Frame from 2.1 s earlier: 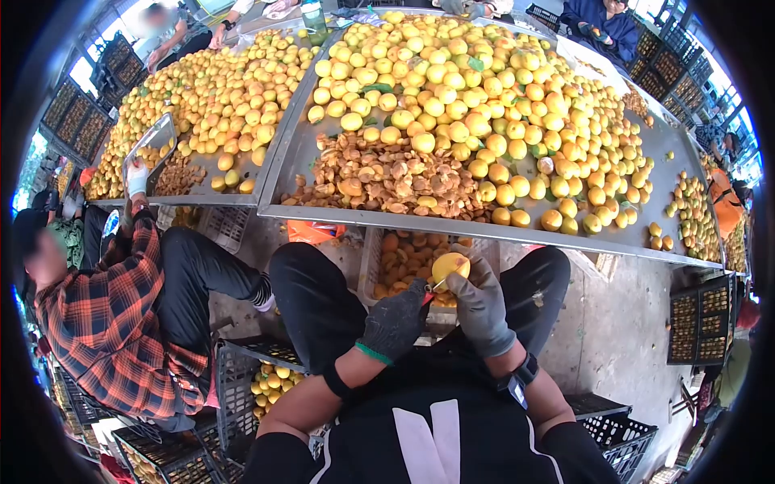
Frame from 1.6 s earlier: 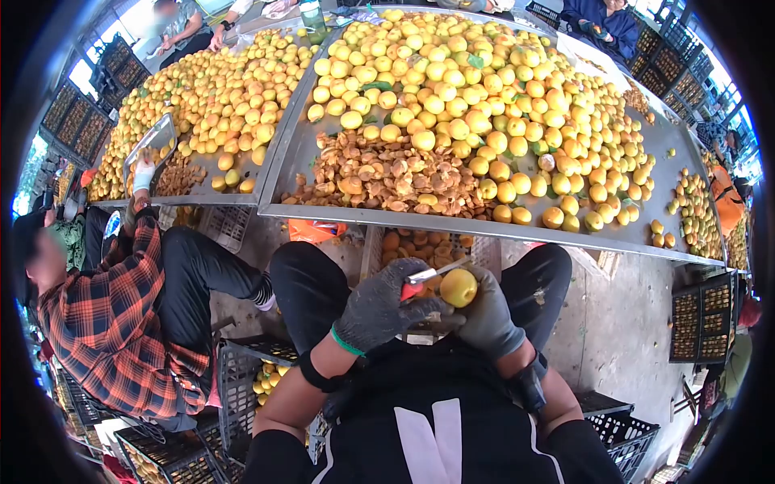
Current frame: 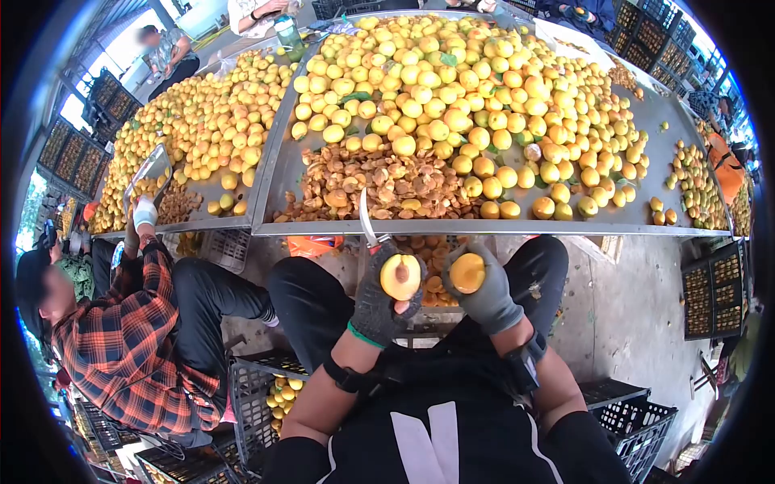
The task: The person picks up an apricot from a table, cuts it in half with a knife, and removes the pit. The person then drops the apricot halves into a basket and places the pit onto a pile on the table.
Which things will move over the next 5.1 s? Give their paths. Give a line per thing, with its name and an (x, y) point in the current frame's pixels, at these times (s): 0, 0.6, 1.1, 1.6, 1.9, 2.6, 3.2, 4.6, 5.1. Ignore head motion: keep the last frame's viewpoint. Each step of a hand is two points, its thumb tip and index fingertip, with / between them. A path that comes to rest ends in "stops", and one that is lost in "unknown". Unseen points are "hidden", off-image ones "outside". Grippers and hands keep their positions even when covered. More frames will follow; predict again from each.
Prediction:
red-handled curved knife: (373, 240) (392, 248) (379, 271) (368, 273) (365, 276) (379, 271) (388, 279) (376, 278) (376, 299)
yellow apricot: (466, 273) (455, 311) (442, 333) (443, 330) (443, 332) (441, 342) (447, 332) (443, 344) (447, 339)
left hand: (391, 255)/(409, 250) (416, 262)/(422, 257) (416, 273)/(426, 266) (402, 268)/(410, 266) (402, 269)/(405, 270) (415, 271)/(421, 274) (425, 273)/(426, 269) (412, 276)/(416, 280) (423, 296)/(413, 298)
right hand: (456, 261)/(452, 249) (454, 299)/(440, 291) (435, 313)/(420, 313) (435, 341)/(426, 317) (433, 345)/(431, 318) (432, 349)/(435, 326) (438, 336)/(442, 316) (435, 345)/(434, 327) (436, 350)/(440, 322)

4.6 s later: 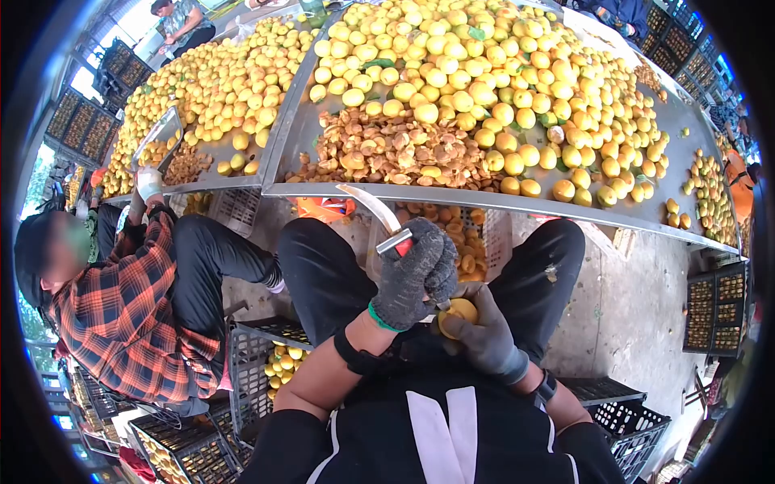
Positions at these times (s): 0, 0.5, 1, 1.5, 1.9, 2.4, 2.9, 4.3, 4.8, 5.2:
red-handled curved knife: (395, 238) (395, 259) (400, 277) (404, 262) (402, 255) (389, 227) (394, 256) (370, 264) (393, 252) (393, 234)
yellow apricot: (458, 317) (463, 312) (467, 312) (461, 322) (470, 317) (471, 320) (460, 307) (461, 301) (460, 307) (466, 303)
left hand: (434, 239)/(437, 244) (447, 259)/(436, 261) (452, 282)/(451, 286) (444, 285)/(455, 265) (454, 264)/(459, 259) (426, 218)/(436, 241) (442, 257)/(443, 259) (417, 254)/(412, 262) (440, 262)/(440, 259) (431, 227)/(436, 239)
right hand: (450, 318)/(450, 299) (451, 323)/(458, 293) (452, 325)/(458, 296) (446, 333)/(458, 298) (443, 320)/(463, 287) (435, 330)/(452, 304) (457, 316)/(450, 278) (448, 317)/(455, 281) (448, 319)/(454, 283) (448, 312)/(460, 277)

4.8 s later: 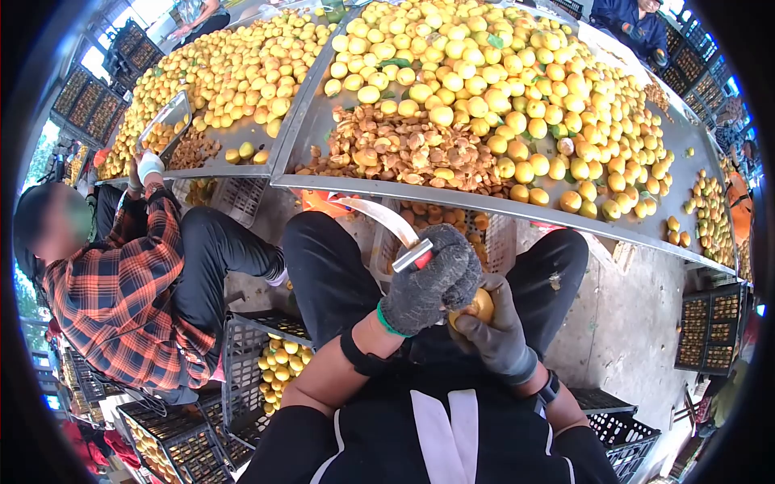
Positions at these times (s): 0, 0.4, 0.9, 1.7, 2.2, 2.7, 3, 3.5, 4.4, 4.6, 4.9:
red-handled curved knife: (413, 250) (413, 233) (355, 216) (362, 223) (403, 262) (451, 264) (441, 252) (460, 274) (470, 258) (436, 223) (457, 276)
yellow apricot: (472, 309) (478, 305) (492, 249) hidden hidden hidden hidden hidden hidden hidden hidden
orange-yellow apricot: (518, 150) (518, 150) (518, 150) (518, 150) (530, 136) (471, 265) (469, 261) (487, 277) (490, 271) (515, 264) (519, 260)
left hand: (460, 263)/(459, 261) (452, 228)/(455, 240) (376, 206)/(388, 234) (380, 223)/(389, 235) (426, 269)/(420, 268) (445, 276)/(439, 258) (448, 279)/(443, 271) (442, 287)/(444, 263) (469, 277)/(468, 246) (446, 255)/(448, 241) (462, 292)/(457, 262)
right hand: (460, 320)/(467, 285) (460, 313)/(473, 279) (506, 221)/(487, 222) (494, 221)/(493, 206) (523, 143)/(531, 123) (469, 249)/(453, 243) (482, 262)/(470, 242) (489, 288)/(487, 256) (491, 275)/(482, 256) (529, 268)/(512, 236) (527, 278)/(519, 234)

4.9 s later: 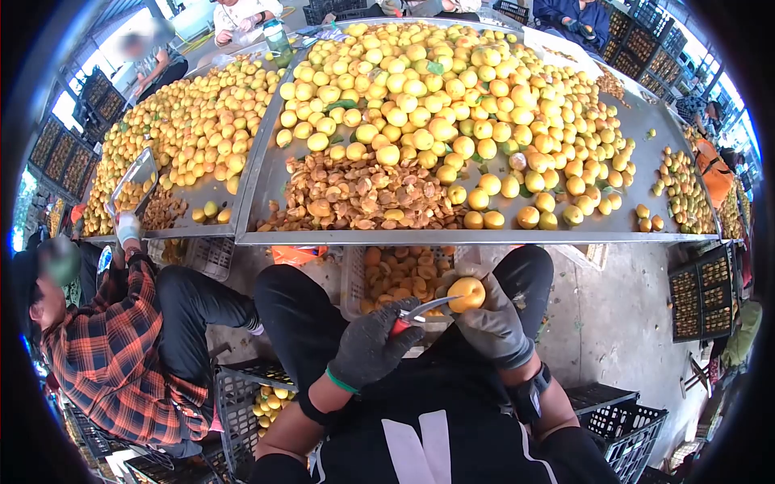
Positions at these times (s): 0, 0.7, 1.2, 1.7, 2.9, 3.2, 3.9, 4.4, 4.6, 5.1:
red-handled curved knife: (411, 317) (413, 325) (422, 309) (426, 318) (419, 306) (415, 307) (410, 309) (400, 301) (407, 302) (432, 324)
orange-yellow apricot: (466, 295) (452, 313) (447, 307) (447, 302) (439, 285) (434, 284) (426, 296) (448, 283) (436, 312) (442, 313)
left hand: (417, 331)/(409, 304) (394, 334)/(402, 307) (409, 318)/(411, 295) (430, 332)/(423, 310) (424, 323)/(409, 295) (419, 321)/(406, 297) (411, 317)/(407, 296) (412, 318)/(403, 300) (424, 330)/(406, 291) (442, 349)/(437, 297)
right hand: (474, 313)/(464, 269) (446, 328)/(446, 295) (441, 316)/(446, 286) (457, 311)/(442, 280) (435, 298)/(433, 265) (450, 289)/(426, 272) (432, 301)/(435, 278) (468, 275)/(438, 282) (435, 314)/(433, 299) (424, 312)/(436, 288)

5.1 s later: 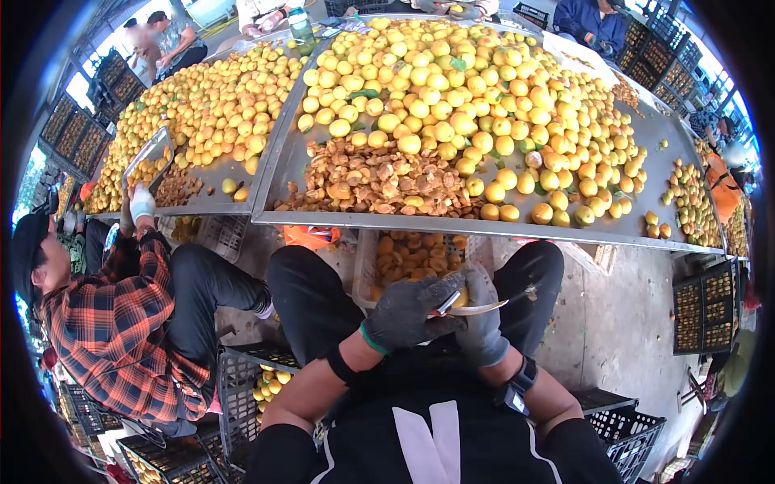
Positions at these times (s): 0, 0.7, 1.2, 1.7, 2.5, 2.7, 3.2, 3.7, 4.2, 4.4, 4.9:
red-handled curved knife: (449, 306) (424, 254) (402, 247) (406, 249) (412, 254) (381, 237) (371, 238) (372, 246) (375, 251) (373, 254) (371, 261)
orange-yellow apricot: (459, 296) (457, 276) (469, 287) (459, 309) (441, 344) (439, 315) (443, 314) (451, 317) (447, 313) stops
left hand: (458, 332)/(456, 279) (445, 269)/(450, 252) (418, 253)/(410, 241) (389, 264)/(401, 253) (443, 275)/(452, 265) (414, 237)/(426, 233) (400, 227)/(409, 237) (402, 236)/(411, 243) (408, 243)/(420, 240) (408, 245)/(419, 241) (406, 249)/(415, 244)
right hand: (442, 295)/(454, 272) (469, 263)/(463, 261) (479, 276)/(464, 263) (526, 354)/(505, 353) (433, 327)/(416, 326) (443, 301)/(425, 296) (463, 309)/(448, 282) (449, 307)/(448, 289) (446, 316)/(442, 296) (438, 319)/(437, 301) (431, 325)/(432, 304)

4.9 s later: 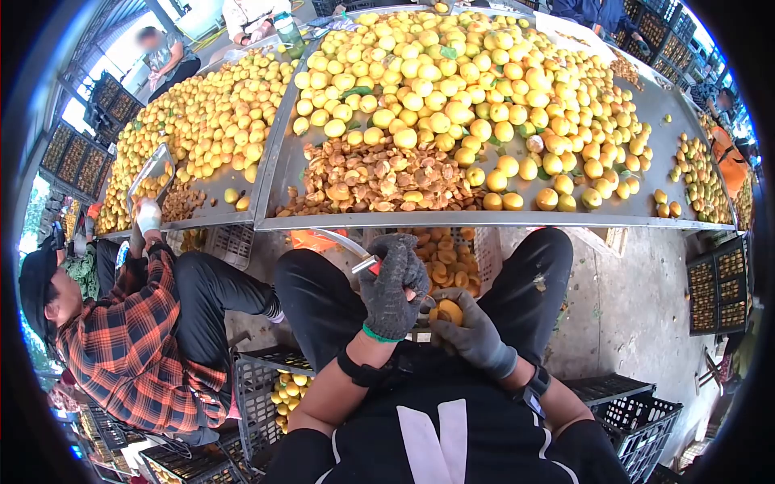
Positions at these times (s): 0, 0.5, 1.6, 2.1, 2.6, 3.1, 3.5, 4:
red-handled curved knife: (366, 263) (371, 262) (383, 253) (384, 245) (325, 264) (317, 273) (347, 268) (382, 267)
orange-yellow apricot: (447, 313) (445, 316) (443, 310) (447, 320) (465, 270) (440, 243) hidden hidden
left hand: (401, 249)/(410, 242) (406, 250)/(412, 244) (424, 246)/(427, 246) (418, 238)/(419, 245) (348, 255)/(356, 255) (339, 265)/(338, 272) (368, 267)/(373, 273) (404, 273)/(403, 281)
right hand: (434, 323)/(435, 301) (433, 325)/(434, 298) (437, 327)/(440, 312) (449, 318)/(443, 306) (465, 243)/(453, 247) (438, 226)/(429, 223) (474, 184)/(471, 173) (482, 122)/(490, 113)

